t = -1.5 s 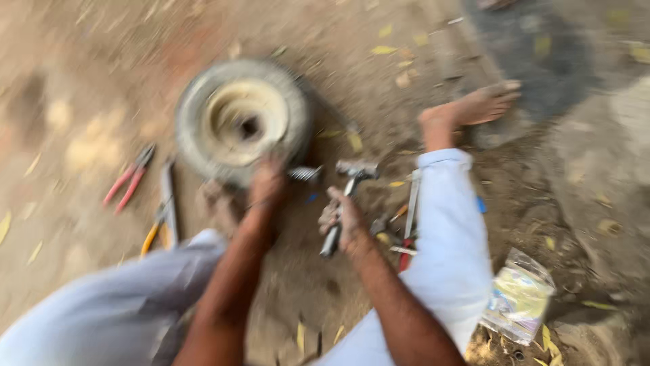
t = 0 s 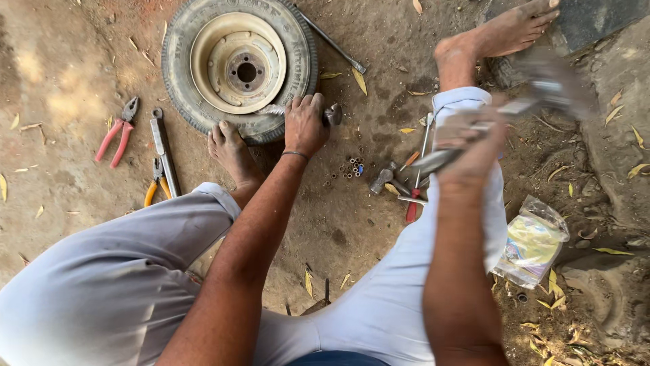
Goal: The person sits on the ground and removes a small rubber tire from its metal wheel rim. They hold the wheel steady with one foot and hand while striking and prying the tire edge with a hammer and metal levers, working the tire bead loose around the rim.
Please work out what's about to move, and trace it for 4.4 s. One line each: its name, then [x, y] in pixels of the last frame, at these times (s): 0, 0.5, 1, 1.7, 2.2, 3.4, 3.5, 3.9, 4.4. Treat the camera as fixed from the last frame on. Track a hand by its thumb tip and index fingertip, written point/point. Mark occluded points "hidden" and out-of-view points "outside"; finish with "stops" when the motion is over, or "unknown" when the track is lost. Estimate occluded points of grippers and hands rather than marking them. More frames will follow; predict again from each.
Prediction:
steel-handled hammer: [498, 117] [345, 154] [402, 139] [358, 153] [463, 147] [384, 142] [399, 141] [458, 144] [365, 161]
ribbed metal tire lever: [300, 112] [290, 120] [301, 112] [318, 97] [321, 108] [292, 112] [296, 114] [330, 85] [318, 112]
small tire on cream metal rim: [241, 67] [241, 67] [243, 69] [249, 67] [249, 67] [245, 54] [246, 55] [253, 67] [252, 65]
left hand: [327, 112]/[321, 105] [291, 123]/[300, 99] [304, 128]/[260, 98] [343, 96]/[341, 97] [345, 108]/[342, 108] [277, 130]/[251, 92] [278, 127]/[245, 92] [319, 105]/[294, 72] [339, 113]/[341, 110]
right hand: [488, 102]/[479, 120] [328, 148]/[336, 162] [403, 128]/[396, 149] [340, 141]/[346, 151] [445, 122]/[433, 141] [375, 114]/[384, 137] [389, 115]/[396, 139] [467, 113]/[460, 134] [354, 142]/[360, 153]

